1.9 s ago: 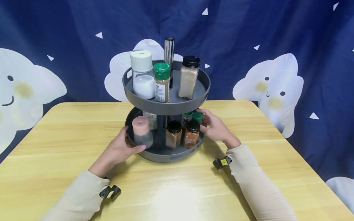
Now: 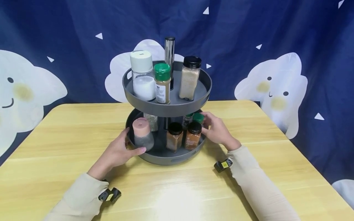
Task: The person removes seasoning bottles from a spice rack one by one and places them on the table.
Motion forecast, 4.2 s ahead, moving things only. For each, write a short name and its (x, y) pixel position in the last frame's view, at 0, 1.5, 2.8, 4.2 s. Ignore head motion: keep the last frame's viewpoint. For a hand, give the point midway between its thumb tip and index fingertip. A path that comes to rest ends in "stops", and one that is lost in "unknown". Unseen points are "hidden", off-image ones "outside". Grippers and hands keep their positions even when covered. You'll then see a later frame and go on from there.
small green-capped bottle of orange spice: (197, 122) (200, 120) (203, 119) (211, 115)
right hand: (197, 121) (201, 120) (204, 116) (212, 110)

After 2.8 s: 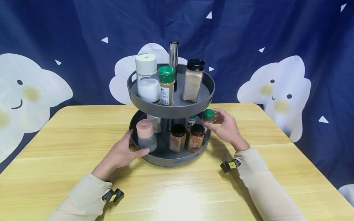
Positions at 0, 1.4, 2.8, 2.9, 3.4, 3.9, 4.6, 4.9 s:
small green-capped bottle of orange spice: (206, 121) (214, 117) (221, 115) (221, 115) (222, 118) (221, 120) (220, 123) (219, 123)
right hand: (207, 118) (215, 112) (223, 111) (223, 111) (224, 113) (223, 115) (221, 118) (220, 119)

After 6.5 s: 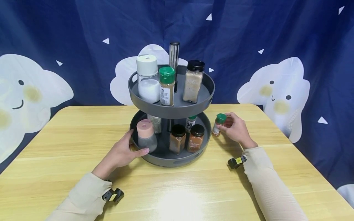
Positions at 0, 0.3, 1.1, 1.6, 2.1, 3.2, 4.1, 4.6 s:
right hand: (219, 122) (219, 121) (221, 118) (224, 113) (219, 111) (199, 126) (193, 135) (193, 135)

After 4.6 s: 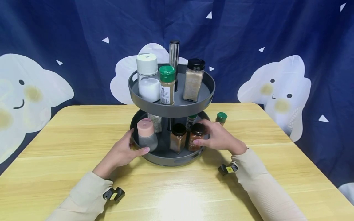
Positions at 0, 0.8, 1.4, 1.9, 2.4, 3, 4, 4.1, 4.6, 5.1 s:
black-capped square jar of red spice: (196, 138) (196, 137) (196, 137) (197, 136) (199, 135) (200, 133) (203, 130) (203, 130) (204, 129) (205, 127)
right hand: (193, 134) (194, 134) (195, 134) (195, 132) (196, 132) (199, 131) (201, 126) (201, 126) (202, 124) (203, 123)

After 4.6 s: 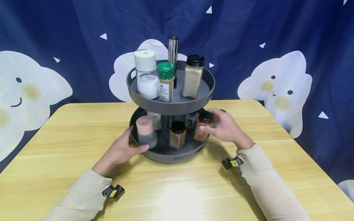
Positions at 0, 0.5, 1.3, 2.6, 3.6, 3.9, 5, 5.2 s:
black-capped square jar of red spice: (204, 126) (204, 125) (207, 123) (216, 119) (221, 118) (222, 119) (222, 121) (222, 123)
right hand: (202, 122) (203, 120) (205, 118) (216, 113) (222, 112) (223, 112) (222, 115) (222, 116)

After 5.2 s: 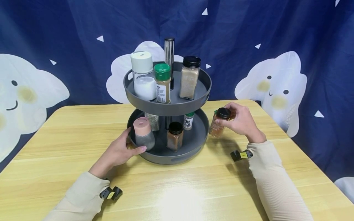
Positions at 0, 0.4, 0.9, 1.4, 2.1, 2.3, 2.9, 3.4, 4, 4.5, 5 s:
black-capped square jar of red spice: (220, 123) (219, 125) (219, 127) (219, 128) (218, 130) stops
right hand: (219, 117) (219, 119) (219, 121) (218, 122) (218, 125) (218, 126) (217, 128) (217, 128) (216, 128) (215, 128) (215, 125)

